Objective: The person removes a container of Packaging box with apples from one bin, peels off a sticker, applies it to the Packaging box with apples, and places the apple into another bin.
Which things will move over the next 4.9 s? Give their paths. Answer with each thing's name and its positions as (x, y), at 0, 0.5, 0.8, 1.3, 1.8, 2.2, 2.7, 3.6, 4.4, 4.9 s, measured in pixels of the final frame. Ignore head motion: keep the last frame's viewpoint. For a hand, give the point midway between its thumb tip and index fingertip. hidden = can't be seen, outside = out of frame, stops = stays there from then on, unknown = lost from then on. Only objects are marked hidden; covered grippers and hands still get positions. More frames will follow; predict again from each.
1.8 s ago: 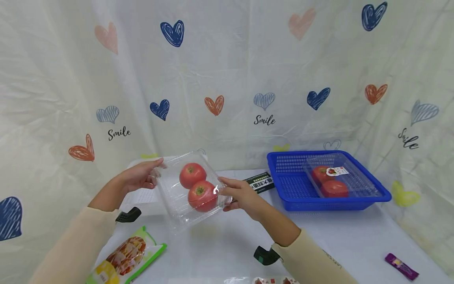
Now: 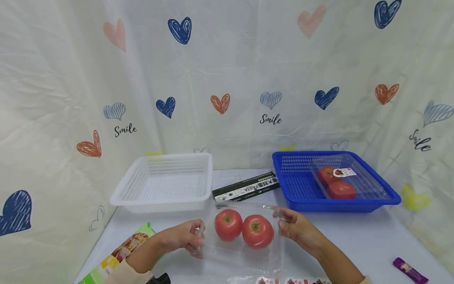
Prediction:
clear plastic box with two red fruits: (243, 235) (247, 230) (249, 229) (251, 225) stops
sticker backing strip with labels: (262, 281) (262, 281) (262, 281) (262, 281) (262, 281) (262, 281) (262, 281) (252, 281) outside outside
left hand: (210, 239) (217, 242) (220, 243) (224, 240) (225, 237) (220, 251) outside outside outside outside
right hand: (280, 216) (283, 211) (284, 210) (283, 208) (282, 209) (291, 218) (304, 275) outside outside outside

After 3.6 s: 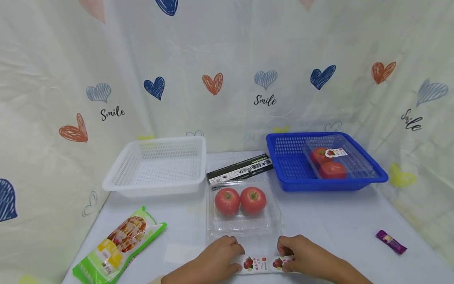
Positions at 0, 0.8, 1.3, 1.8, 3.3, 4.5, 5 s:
white fruit label sticker: (255, 264) hidden hidden hidden (258, 233) (243, 201) (243, 203)
sticker backing strip with labels: (247, 263) (241, 273) (241, 274) (242, 272) (256, 270) stops
left hand: (248, 264) (250, 266) (251, 269) (247, 269) (219, 257) (216, 221) (217, 221)
right hand: (289, 266) (247, 280) (247, 283) (256, 283) (265, 222) (245, 197) (244, 200)

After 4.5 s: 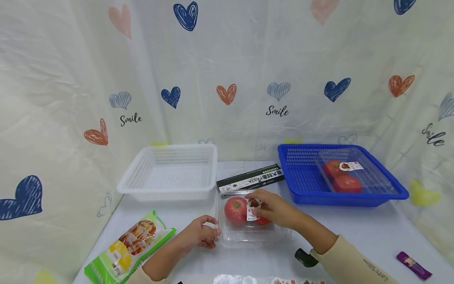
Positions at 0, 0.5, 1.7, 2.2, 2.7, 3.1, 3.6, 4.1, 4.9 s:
clear plastic box with two red fruits: (252, 217) (252, 217) (252, 217) (252, 216) (252, 216) (253, 218) (255, 226) (259, 229) hidden
left hand: (225, 229) (225, 228) (227, 225) (227, 225) (227, 225) (226, 227) (226, 232) (234, 221) unknown
right hand: (255, 206) (254, 209) (248, 203) (256, 196) (259, 206) (260, 208) (275, 207) (287, 222) unknown

